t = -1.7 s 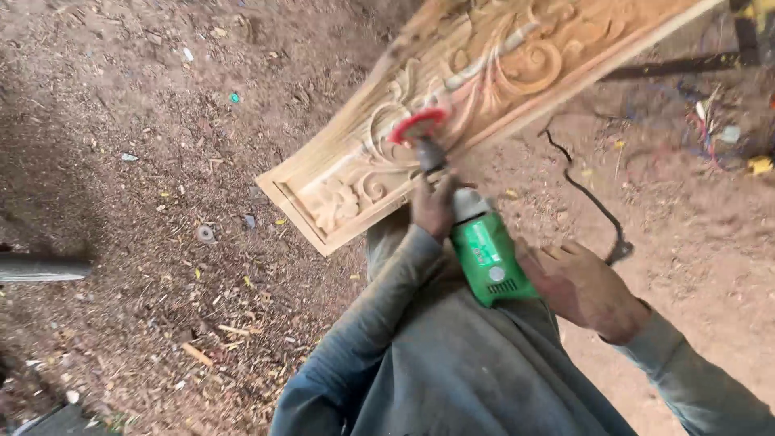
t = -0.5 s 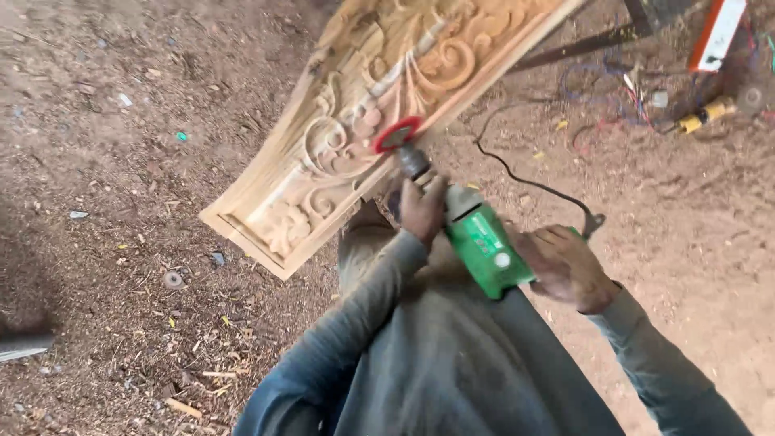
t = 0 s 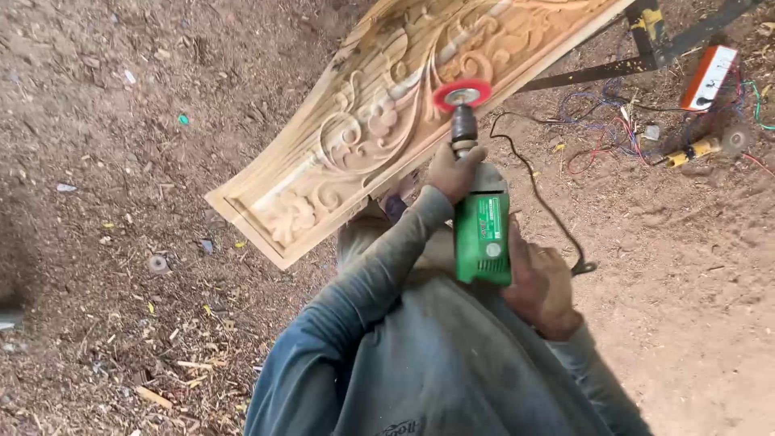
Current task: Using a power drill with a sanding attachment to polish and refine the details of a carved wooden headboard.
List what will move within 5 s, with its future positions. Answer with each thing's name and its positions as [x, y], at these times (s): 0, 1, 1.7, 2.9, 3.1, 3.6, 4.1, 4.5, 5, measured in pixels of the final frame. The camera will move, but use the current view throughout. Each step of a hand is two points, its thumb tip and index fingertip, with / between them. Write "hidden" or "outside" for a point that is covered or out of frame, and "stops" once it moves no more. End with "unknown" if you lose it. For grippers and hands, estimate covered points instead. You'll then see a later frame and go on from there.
green power drill with red sanding wheel: [481, 197] [461, 179] [450, 170] [500, 207] [483, 188] [480, 219] [500, 152] [496, 157] [494, 160]
left hand: [482, 151]/[468, 151] [480, 142]/[474, 157] [468, 129]/[468, 150] [490, 165]/[489, 159] [458, 153]/[465, 152] [449, 194]/[447, 197] [469, 120]/[473, 131] [467, 122]/[472, 136] [466, 122]/[462, 137]
right hand: [505, 273]/[516, 219] [436, 251]/[470, 201] [426, 271]/[442, 226] [566, 283]/[531, 228] [556, 242]/[515, 194] [564, 241]/[506, 210] [565, 192]/[533, 146] [551, 221]/[527, 149] [559, 208]/[512, 156]

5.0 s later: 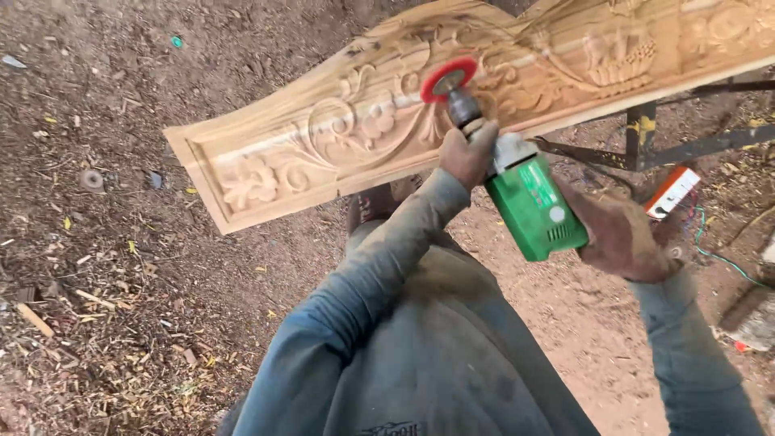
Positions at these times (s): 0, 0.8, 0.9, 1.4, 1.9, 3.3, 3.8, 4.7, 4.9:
green power drill with red sanding wheel: [517, 170] [442, 166] [441, 172] [412, 178] [444, 185] [430, 159] [506, 151] [493, 128] [485, 136]
left hand: [496, 125]/[482, 140] [436, 121]/[428, 119] [435, 117]/[425, 114] [390, 129]/[391, 128] [430, 130]/[433, 136] [421, 100]/[406, 103] [505, 101]/[485, 105] [486, 82]/[473, 86] [480, 83]/[469, 79]
right hand: [573, 233]/[552, 168] [460, 240]/[472, 176] [472, 245]/[474, 182] [480, 241]/[453, 183] [501, 272]/[483, 196] [458, 246]/[466, 178] [528, 228]/[541, 161] [519, 217]/[528, 136] [517, 213]/[523, 146]

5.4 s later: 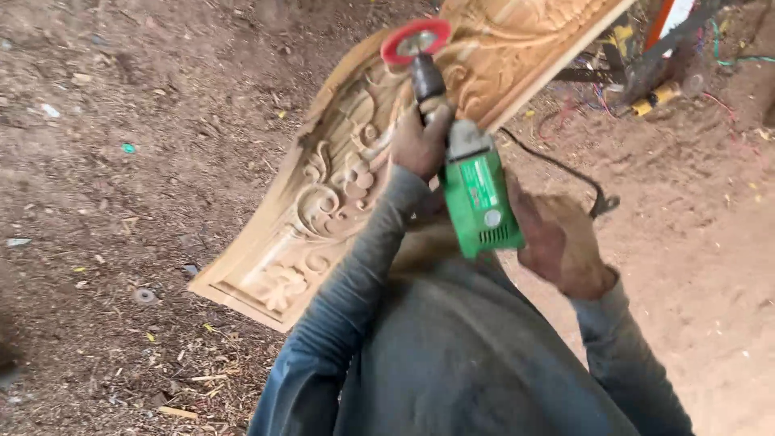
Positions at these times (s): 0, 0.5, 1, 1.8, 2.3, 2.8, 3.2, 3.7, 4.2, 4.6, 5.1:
green power drill with red sanding wheel: [470, 159] [523, 155] [457, 191] [509, 155] [518, 151] [513, 150] [497, 155] [512, 144] [526, 149] [523, 144] [521, 153]
left hand: [449, 104]/[443, 106] [513, 90]/[492, 96] [432, 135]/[424, 144] [493, 103]/[479, 115] [512, 98]/[492, 111] [516, 98]/[491, 112] [493, 100]/[479, 115] [515, 91]/[496, 110] [526, 93]/[506, 103] [517, 95]/[499, 109] [531, 98]/[514, 109]
right hand: [526, 236]/[510, 170] [556, 230]/[558, 168] [522, 263]/[506, 205] [549, 235]/[556, 173] [552, 235]/[560, 167] [543, 235]/[553, 165] [536, 242]/[538, 171] [541, 226]/[547, 165] [559, 235]/[569, 165] [550, 223]/[562, 156] [501, 232]/[560, 178]

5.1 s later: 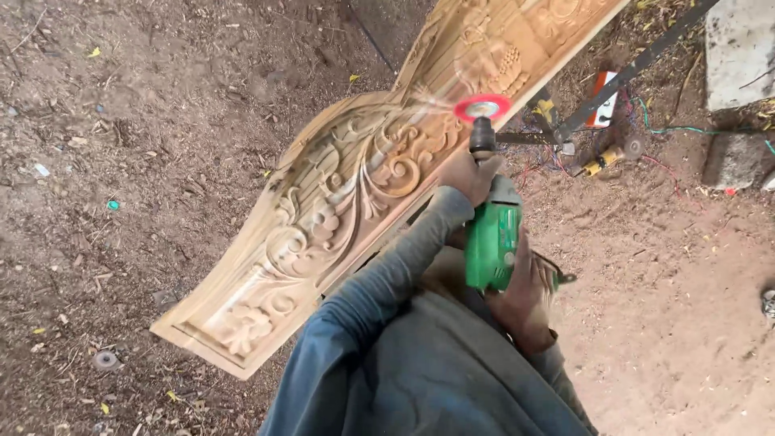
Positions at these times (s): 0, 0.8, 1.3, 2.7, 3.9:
green power drill with red sanding wheel: [496, 206] [510, 183] [483, 168] [464, 184] [590, 116]
left hand: [502, 160]/[491, 168] [497, 142]/[474, 150] [474, 133]/[452, 135] [458, 216]/[440, 202] [636, 160]/[598, 99]
right hand: [483, 276]/[527, 227] [521, 258]/[542, 200] [506, 232]/[516, 173] [484, 212]/[489, 161] [577, 184]/[565, 166]

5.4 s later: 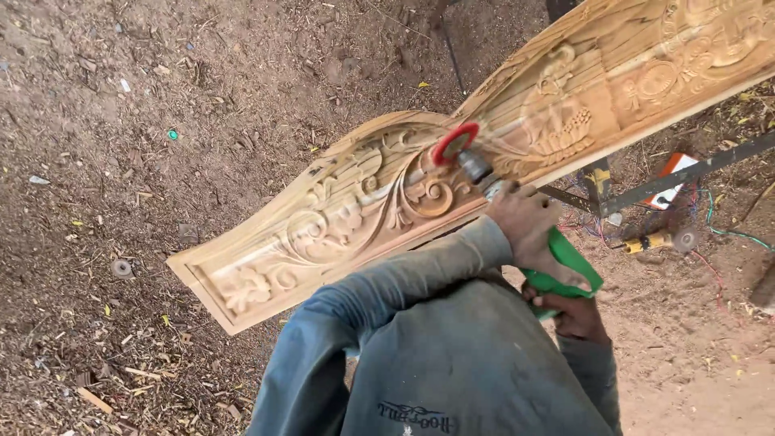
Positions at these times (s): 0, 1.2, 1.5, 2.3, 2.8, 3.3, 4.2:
green power drill with red sanding wheel: [529, 223] [517, 240] [523, 239] [549, 208] [542, 217] [537, 251] [527, 258]
left hand: [571, 288]/[545, 217] [550, 307]/[528, 232] [556, 309]/[543, 229] [579, 270]/[567, 194] [567, 281]/[560, 210] [564, 327]/[560, 254] [543, 331]/[550, 257]
right hand: [535, 299]/[530, 282] [535, 288]/[524, 267] [533, 311]/[529, 294] [544, 275]/[544, 250] [537, 282]/[537, 260] [530, 322]/[531, 302] [507, 320]/[507, 315]

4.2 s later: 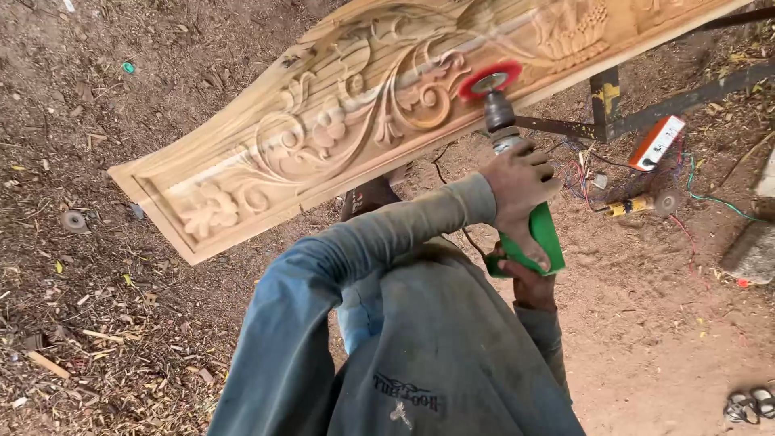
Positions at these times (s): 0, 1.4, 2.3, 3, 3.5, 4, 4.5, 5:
green power drill with red sanding wheel: [522, 194] [502, 167] [513, 185] [496, 183] [492, 182] [498, 179] [498, 179] [470, 193]
left hand: [539, 266]/[547, 188] [522, 244]/[526, 160] [529, 262]/[531, 176] [508, 258]/[521, 170] [502, 252]/[516, 162] [503, 252]/[518, 161] [499, 254]/[519, 165] [477, 263]/[494, 184]
right hand: [500, 264]/[500, 258] [500, 249]/[505, 223] [516, 268]/[517, 248] [497, 264]/[513, 230] [493, 260]/[504, 230] [498, 262]/[503, 240] [495, 262]/[500, 250] [460, 262]/[481, 223]

